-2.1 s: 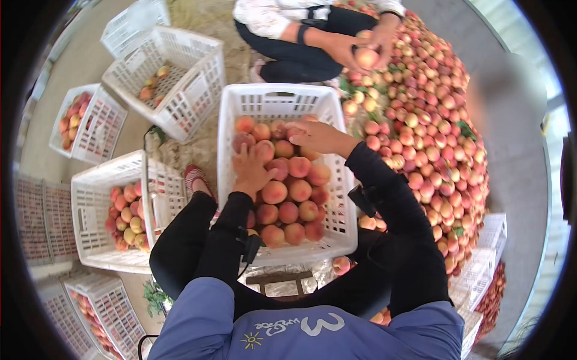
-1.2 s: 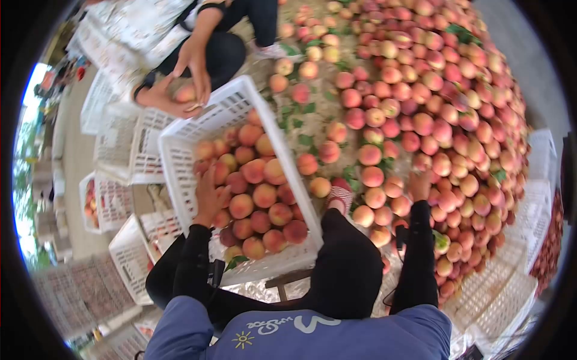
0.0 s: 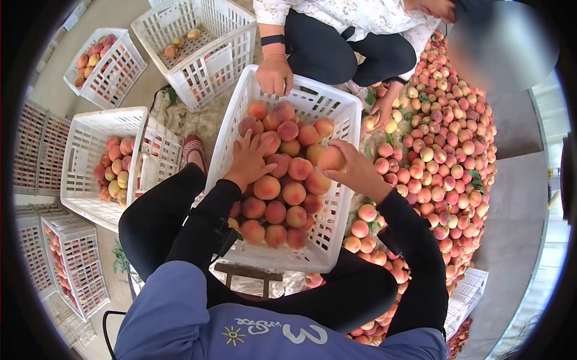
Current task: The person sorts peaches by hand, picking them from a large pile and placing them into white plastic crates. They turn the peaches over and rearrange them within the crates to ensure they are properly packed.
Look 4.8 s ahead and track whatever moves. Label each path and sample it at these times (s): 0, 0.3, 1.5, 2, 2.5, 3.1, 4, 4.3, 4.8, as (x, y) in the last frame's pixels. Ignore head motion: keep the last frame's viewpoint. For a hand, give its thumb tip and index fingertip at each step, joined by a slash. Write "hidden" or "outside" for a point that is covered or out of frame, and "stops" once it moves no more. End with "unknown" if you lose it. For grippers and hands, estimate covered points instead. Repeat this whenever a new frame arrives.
left hand: (273, 167)/(269, 138) (273, 167)/(270, 138) (290, 152)/(296, 137) (289, 148)/(292, 143) (290, 149)/(291, 145) (299, 158)/(305, 137) stops
right hand: (332, 171)/(336, 144) (328, 162)/(324, 150) (296, 147)/(297, 128) (285, 119)/(288, 103) (302, 151)/(311, 130) (309, 156)/(315, 135) (353, 287)/(363, 284) (376, 255)/(386, 259) (389, 235)/(403, 227)

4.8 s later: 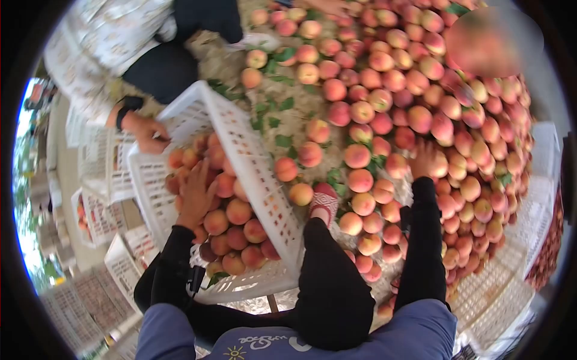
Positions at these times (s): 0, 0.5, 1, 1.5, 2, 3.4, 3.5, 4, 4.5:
pink-red peach: hidden (398, 142) (213, 139) (238, 121) (220, 128) stops
pink and cream peach: hidden hidden hidden hidden hidden (437, 161) (428, 154) (175, 166) (174, 165)
right hand: (409, 159)/(421, 138) (397, 145)/(398, 133) (189, 160)/(178, 138) (225, 142)/(210, 128) (210, 153)/(188, 130) (439, 157)/(436, 154) (439, 155)/(425, 147) (170, 173)/(171, 151) (176, 171)/(167, 153)

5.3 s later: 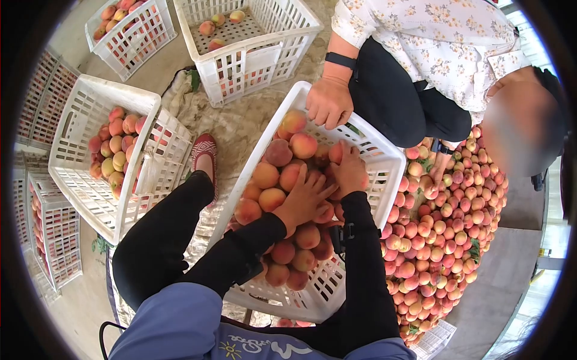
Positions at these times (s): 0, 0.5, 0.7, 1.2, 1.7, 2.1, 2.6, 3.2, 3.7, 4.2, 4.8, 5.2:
yellow and pink peach: (294, 121) (294, 121) (294, 121) (294, 121) (295, 122) (318, 113) (239, 25) (260, 30) stops
left hand: (327, 207)/(336, 185) (322, 187)/(328, 170) (325, 172)/(336, 152) (322, 176)/(331, 155) (295, 149)/(310, 137) (330, 164)/(333, 151) (315, 160)/(314, 148) (322, 174)/(327, 159) (322, 174)/(329, 157) (318, 171)/(324, 150) (306, 132)/(304, 125) (316, 181)/(327, 166)
right hand: (333, 163)/(344, 141) (323, 166)/(329, 152) (327, 166)/(330, 153) (364, 159)/(363, 152) (283, 129)/(301, 114) (304, 104)/(309, 99) (245, 17)/(240, 28) (346, 138)/(349, 130) (321, 136)/(335, 133) (353, 170)/(363, 160) (377, 200)/(397, 187) (366, 242)/(378, 235)

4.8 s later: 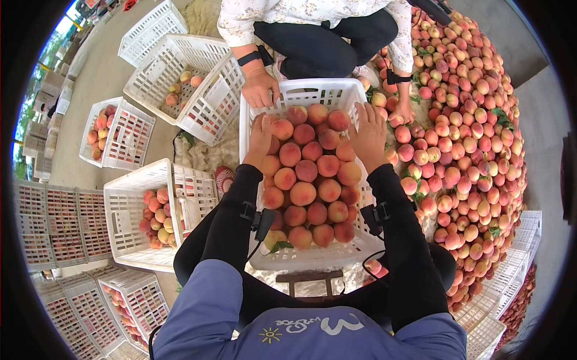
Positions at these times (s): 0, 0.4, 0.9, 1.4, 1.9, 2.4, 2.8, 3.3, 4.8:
left hand: (269, 116)/(270, 113) (302, 144)/(302, 129) (310, 137)/(309, 127) (286, 132)/(280, 116) (289, 141)/(280, 123) (296, 144)/(284, 124) (292, 142)/(286, 124) (290, 143)/(286, 124) (290, 142)/(280, 126)
right hand: (351, 126)/(358, 105) (371, 165)/(379, 153) (369, 161)/(377, 151) (369, 161)/(376, 154) (369, 159)/(376, 152) (366, 160)/(372, 150) (486, 148)/(484, 140) (424, 192)/(432, 188) (355, 123)/(350, 97)

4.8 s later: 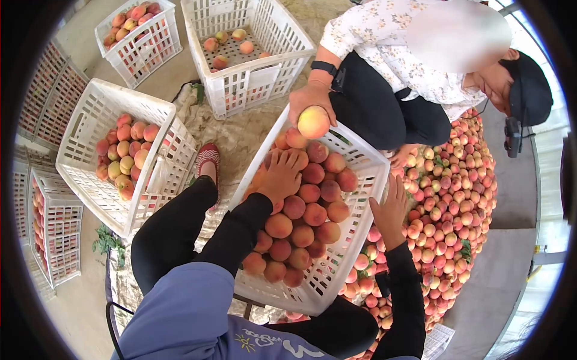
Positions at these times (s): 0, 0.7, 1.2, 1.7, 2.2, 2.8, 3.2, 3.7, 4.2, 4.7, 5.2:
large yellow and red peach: (313, 122) (313, 122) (313, 122) (313, 122) (313, 122) (313, 122) (313, 122) (313, 122) (313, 122) (313, 122) (304, 219)
left hand: (300, 175)/(301, 155) (305, 143)/(307, 136) (346, 191)/(360, 177) (349, 197)/(361, 183) (341, 219)/(355, 206) (312, 259)/(327, 246) (309, 257)/(315, 249) (315, 258)/(320, 252) (307, 262)/(319, 256) (279, 258)/(282, 254) (253, 235)/(257, 219)
right hand: (368, 199)/(381, 178) (364, 219)/(378, 206) (364, 218)/(377, 206) (363, 218)/(376, 207) (364, 217)/(376, 207) (364, 217)/(374, 207) (344, 229)/(347, 224) (327, 233)/(330, 227) (327, 235)/(330, 227) (289, 266)/(295, 256) (296, 231)/(314, 212)

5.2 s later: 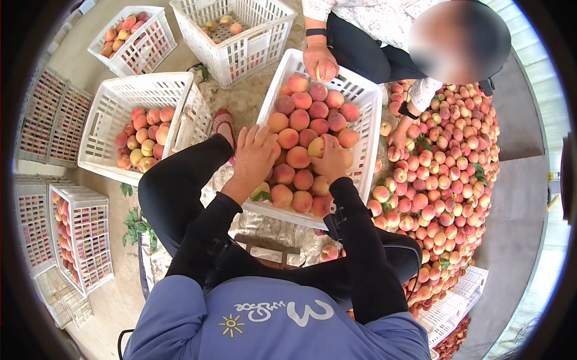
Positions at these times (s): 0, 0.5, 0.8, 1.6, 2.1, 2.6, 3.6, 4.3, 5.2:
large yellow and red peach: (319, 148) (305, 182) (304, 215) (312, 193) (262, 189) (313, 181) (313, 181) (310, 181) (263, 188)
left hand: (277, 155)/(277, 138) (313, 186)/(313, 169) (298, 204)/(315, 197) (286, 201)/(287, 176) (236, 145)/(236, 130) (268, 184)/(278, 174) (252, 194)/(266, 187) (257, 190)/(267, 186) (260, 148)/(271, 135)
right hand: (313, 156)/(325, 136) (294, 204)/(315, 169) (290, 244)/(323, 218) (331, 203)/(318, 187) (257, 201)/(266, 177) (301, 186)/(322, 169) (311, 187)/(330, 174) (309, 188)/(327, 177) (266, 199)/(270, 178)

